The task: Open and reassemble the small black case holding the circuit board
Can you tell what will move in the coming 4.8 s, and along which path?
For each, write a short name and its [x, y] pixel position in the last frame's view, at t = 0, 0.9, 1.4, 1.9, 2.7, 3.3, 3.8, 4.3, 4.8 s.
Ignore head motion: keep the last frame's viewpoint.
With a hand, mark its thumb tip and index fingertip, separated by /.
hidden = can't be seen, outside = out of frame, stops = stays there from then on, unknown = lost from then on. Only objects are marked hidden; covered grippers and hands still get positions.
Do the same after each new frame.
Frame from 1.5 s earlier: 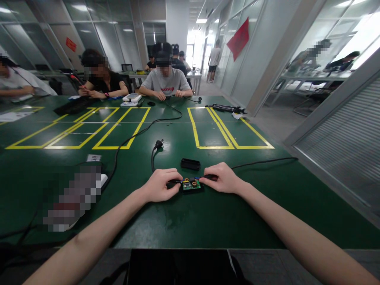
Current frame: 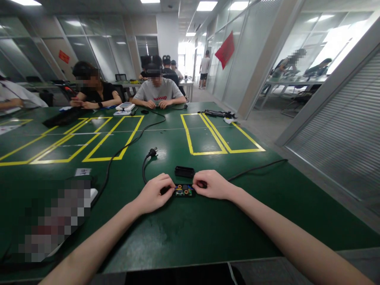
black plastic case lid: [185, 172] [182, 177] [183, 178] [183, 179] [184, 185] [184, 187] [185, 187] [185, 186] [187, 191]
left hand: [173, 188]/[174, 194] [172, 189]/[178, 173] [173, 189]/[179, 171] [173, 188]/[179, 173] [175, 194]/[180, 185] [182, 194]/[182, 184] [182, 188]/[185, 185] [183, 192]/[184, 183] [189, 202]/[191, 183]
right hand: [195, 187]/[198, 189] [192, 182]/[185, 181] [192, 181]/[184, 174] [193, 182]/[186, 176] [191, 191]/[191, 187] [185, 194]/[183, 185] [190, 189]/[179, 186] [183, 188]/[188, 187] [187, 178]/[193, 188]

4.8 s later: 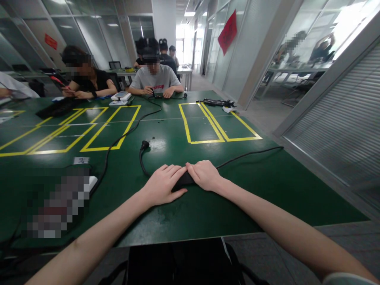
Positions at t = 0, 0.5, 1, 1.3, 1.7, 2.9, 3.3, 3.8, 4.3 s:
circuit board with black power cord: [184, 180] [185, 178] [183, 171] [186, 181] [208, 142] [238, 138] stops
black plastic case lid: [184, 177] [184, 176] [182, 169] [185, 178] [207, 139] [239, 135] [244, 137] stops
black plastic case base: [185, 183] [185, 181] [182, 174] [185, 184] [206, 143] [236, 140] stops
left hand: [186, 187]/[188, 170] [182, 181]/[182, 171] [182, 176]/[177, 170] [185, 184]/[180, 178] [177, 174]/[182, 165] [177, 177]/[181, 172] [178, 177]/[182, 173] [178, 177]/[182, 174] [178, 177]/[181, 176]
right hand: [184, 166]/[190, 175] [183, 165]/[188, 176] [181, 176]/[184, 169] [189, 185]/[185, 176] [205, 139]/[209, 140] [240, 135]/[239, 132] [248, 130]/[247, 130] [235, 140]/[237, 137] [234, 140]/[237, 138]

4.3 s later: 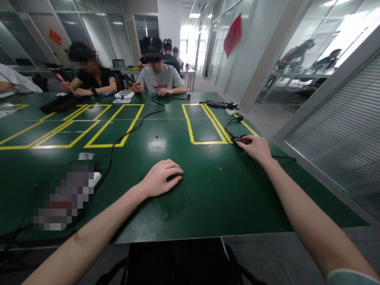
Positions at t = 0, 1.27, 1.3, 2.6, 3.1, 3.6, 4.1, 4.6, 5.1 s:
circuit board with black power cord: [243, 141] hidden hidden [180, 175] [179, 171] [181, 170] [180, 170] [178, 169] [178, 167]
black plastic case lid: [245, 142] hidden hidden [178, 171] [177, 161] stops
black plastic case base: [239, 142] hidden hidden [179, 188] stops
left hand: [181, 177]/[184, 176] [181, 178]/[184, 177] [181, 178]/[184, 177] [179, 181]/[182, 172] [176, 174]/[178, 169] [176, 171]/[177, 171] [175, 176]/[177, 169] [174, 174]/[176, 166] [167, 167]/[167, 168]

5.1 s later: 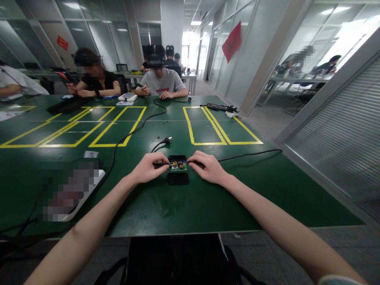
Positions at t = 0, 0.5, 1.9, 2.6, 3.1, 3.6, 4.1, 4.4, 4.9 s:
circuit board with black power cord: [179, 166] [179, 177] [179, 173] stops
black plastic case lid: [178, 158] [178, 158] [178, 158] [178, 158] [177, 160] [178, 160] [178, 161] [179, 163] [178, 170]
left hand: [168, 166]/[168, 167] [170, 178]/[166, 179] [171, 175]/[169, 175] [169, 171]/[165, 176] [167, 162]/[169, 161] [168, 161]/[168, 163] [168, 163]/[167, 164] [168, 159]/[167, 167] [173, 167]/[172, 169]
right hand: [190, 164]/[187, 165] [188, 174]/[187, 176] [188, 175]/[188, 174] [186, 177]/[189, 175] [188, 160]/[185, 158] [186, 162]/[183, 156] [186, 164]/[183, 159] [188, 166]/[184, 164] [184, 176]/[187, 171]

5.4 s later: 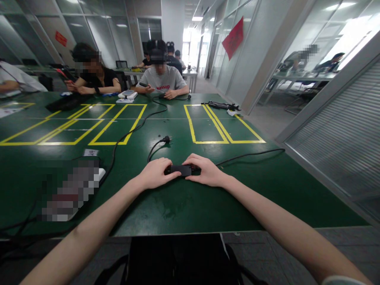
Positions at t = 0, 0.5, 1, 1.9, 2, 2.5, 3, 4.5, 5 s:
circuit board with black power cord: [181, 172] [182, 170] [187, 169] [185, 170] [185, 170] [186, 172] [239, 127] [245, 139] [248, 138]
black plastic case lid: [181, 169] [182, 167] [187, 167] [185, 167] [185, 167] [186, 171] [238, 124] [249, 138] [245, 140]
black plastic case base: [181, 175] [182, 173] [187, 172] [185, 172] [185, 172] [187, 175] [239, 130] [242, 141] [240, 140]
left hand: [180, 173]/[171, 173] [183, 175]/[176, 171] [180, 173]/[188, 161] [184, 174]/[184, 166] [183, 173]/[183, 165] [187, 175]/[188, 165] [183, 171]/[187, 166] [181, 174]/[185, 170] [181, 174]/[185, 173]
right hand: [186, 178]/[182, 168] [184, 171]/[184, 170] [189, 158]/[188, 160] [187, 175]/[185, 167] [187, 174]/[186, 168] [191, 177]/[194, 170] [234, 127]/[243, 132] [243, 137]/[247, 138] [243, 137]/[248, 136]

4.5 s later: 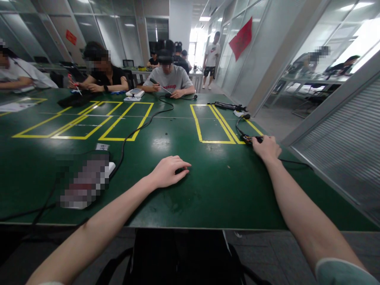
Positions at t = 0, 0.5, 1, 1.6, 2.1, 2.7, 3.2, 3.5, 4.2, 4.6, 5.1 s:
circuit board with black power cord: [252, 140] [255, 139] [249, 141] [188, 172] [189, 170] [189, 164] [190, 164] [189, 161] [190, 168] stops
black plastic case lid: [256, 139] [251, 141] [243, 141] [190, 168] [189, 158] [191, 153] stops
black plastic case base: [248, 142] [246, 140] [237, 141] [192, 173] stops
left hand: [187, 171]/[191, 168] [187, 172]/[191, 170] [188, 171]/[191, 170] [190, 182]/[192, 166] [189, 174]/[190, 163] [181, 163]/[181, 166] [182, 162]/[181, 165] [181, 159]/[180, 162] [182, 168]/[182, 170] stops
right hand: [250, 138]/[254, 139] [249, 138]/[255, 137] [238, 142]/[242, 142] [191, 177]/[187, 172] [189, 177]/[185, 169] [194, 170]/[188, 163] [193, 169]/[189, 160] [190, 164]/[190, 156] [197, 168]/[200, 171] [199, 167]/[201, 168] [199, 168]/[202, 169]

